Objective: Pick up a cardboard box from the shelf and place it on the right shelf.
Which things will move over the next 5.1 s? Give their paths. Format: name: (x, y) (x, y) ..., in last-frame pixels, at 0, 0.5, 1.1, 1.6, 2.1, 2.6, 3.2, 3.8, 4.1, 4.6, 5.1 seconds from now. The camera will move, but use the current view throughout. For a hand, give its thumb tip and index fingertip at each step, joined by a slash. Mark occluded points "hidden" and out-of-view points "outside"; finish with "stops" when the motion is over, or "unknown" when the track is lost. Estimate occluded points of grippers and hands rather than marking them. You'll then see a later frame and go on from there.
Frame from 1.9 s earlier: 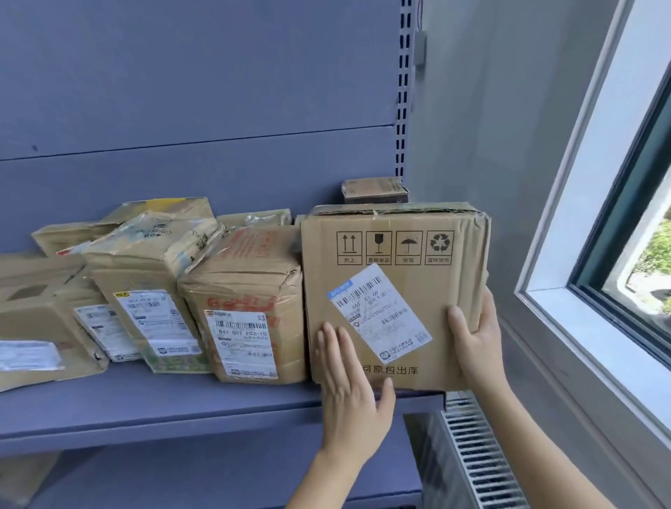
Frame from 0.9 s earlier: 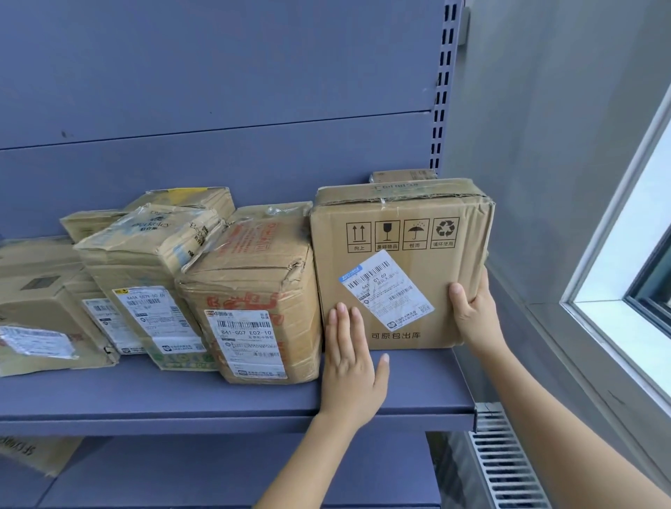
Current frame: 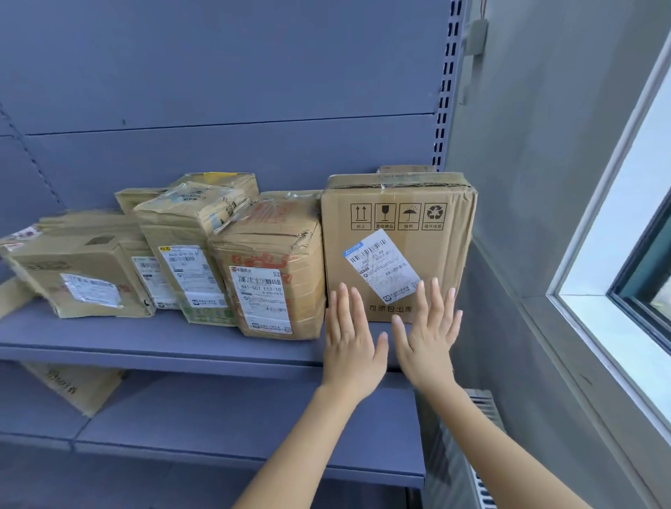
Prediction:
left hand: (381, 332)/(350, 295) (338, 356)/(335, 331) (117, 392)/(138, 379) outside/(3, 389) outside outside outside outside outside outside outside
right hand: (397, 314)/(420, 280) (346, 348)/(349, 313) (145, 380)/(154, 358) (13, 387)/(23, 368) outside outside outside outside outside outside outside

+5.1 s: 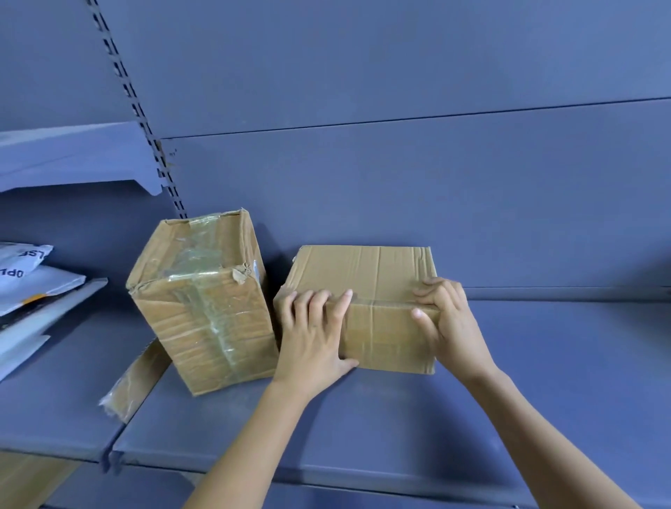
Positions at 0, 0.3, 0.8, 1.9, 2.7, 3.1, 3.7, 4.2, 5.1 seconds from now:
plain cardboard box with red-and-white label: (360, 306) (401, 303) (436, 271) (431, 291) (628, 365) outside hidden hidden outside
left hand: (355, 373)/(342, 290) (389, 386)/(389, 295) (434, 348)/(377, 257) (382, 234)/(357, 212) (481, 300)/(500, 287) outside unknown
right hand: (411, 306)/(415, 304) (457, 282)/(474, 299) (504, 168)/(487, 167) (511, 323)/(467, 289) outside unknown

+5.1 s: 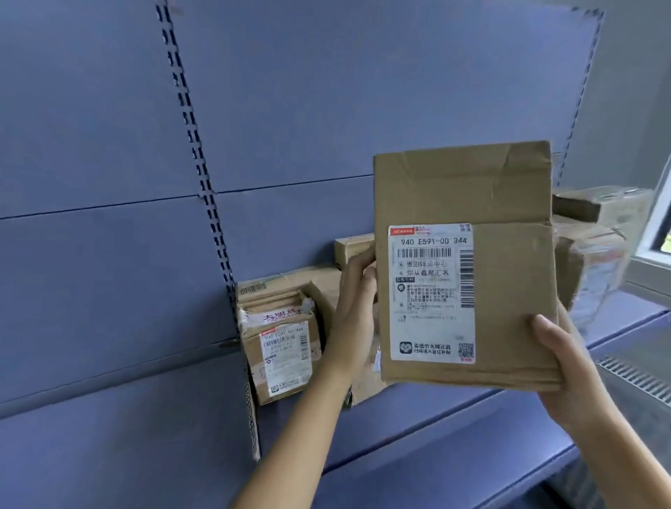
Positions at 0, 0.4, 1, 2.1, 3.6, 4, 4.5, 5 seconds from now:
plain cardboard box with red-and-white label: (465, 267) (375, 188) (289, 209) (332, 206) (333, 224) (326, 220) stops
left hand: (379, 263)/(393, 251) (307, 206)/(317, 195) (258, 233)/(251, 198) (295, 208)/(278, 184) (314, 251)/(300, 233) (318, 246)/(275, 227) (316, 266)/(272, 238) outside/(0, 385)
right hand: (527, 318)/(510, 289) (471, 218)/(431, 199) (334, 234)/(321, 203) (365, 221)/(356, 200) (382, 227)/(369, 215) (409, 220)/(405, 203) (384, 251)/(368, 223) (66, 398)/(57, 353)

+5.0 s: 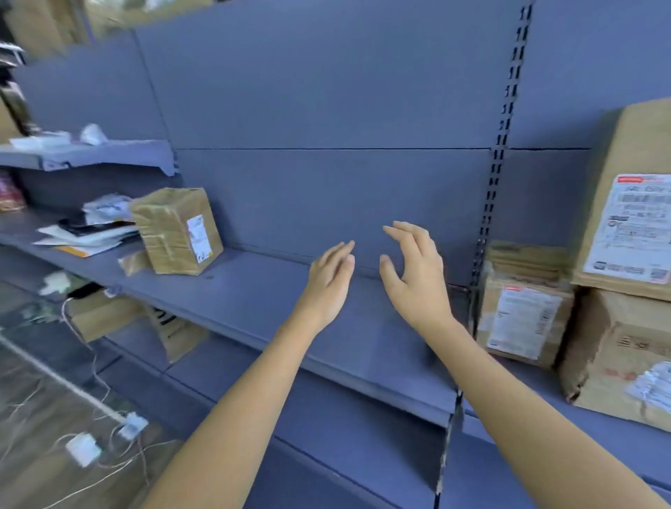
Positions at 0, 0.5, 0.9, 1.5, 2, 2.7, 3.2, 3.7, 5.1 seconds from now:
taped cardboard box with label marked 69: (176, 231) (176, 231) (176, 231) (176, 231) (176, 231) (168, 231) (165, 256) (170, 249) (239, 207)
left hand: (348, 253)/(353, 238) (217, 265)/(231, 257) (220, 247)/(230, 240) (210, 212)/(210, 201) (131, 188)/(140, 189) (141, 207)/(141, 192) unknown
right hand: (384, 256)/(383, 231) (265, 265)/(266, 244) (289, 233)/(292, 219) (271, 219)/(270, 207) (172, 223)/(178, 206) (166, 240)/(172, 225) (162, 236)/(186, 236) (144, 233)/(172, 224) (167, 239)/(239, 225)

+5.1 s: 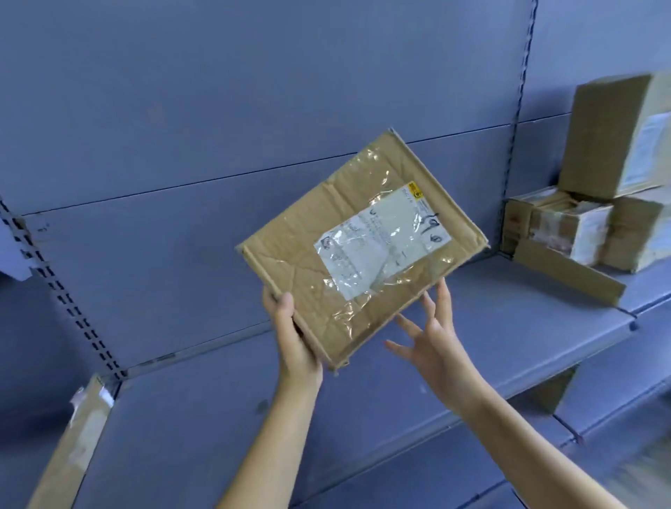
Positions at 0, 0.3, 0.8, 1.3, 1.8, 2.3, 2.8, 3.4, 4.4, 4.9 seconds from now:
taped cardboard box with label marked 69: (363, 248) (525, 249) outside outside outside outside outside outside outside outside
left hand: (294, 287)/(305, 267) (489, 300)/(430, 282) outside outside outside outside outside outside outside outside/(667, 91)
right hand: (424, 333)/(425, 264) (591, 281)/(579, 246) outside outside outside outside outside outside outside outside

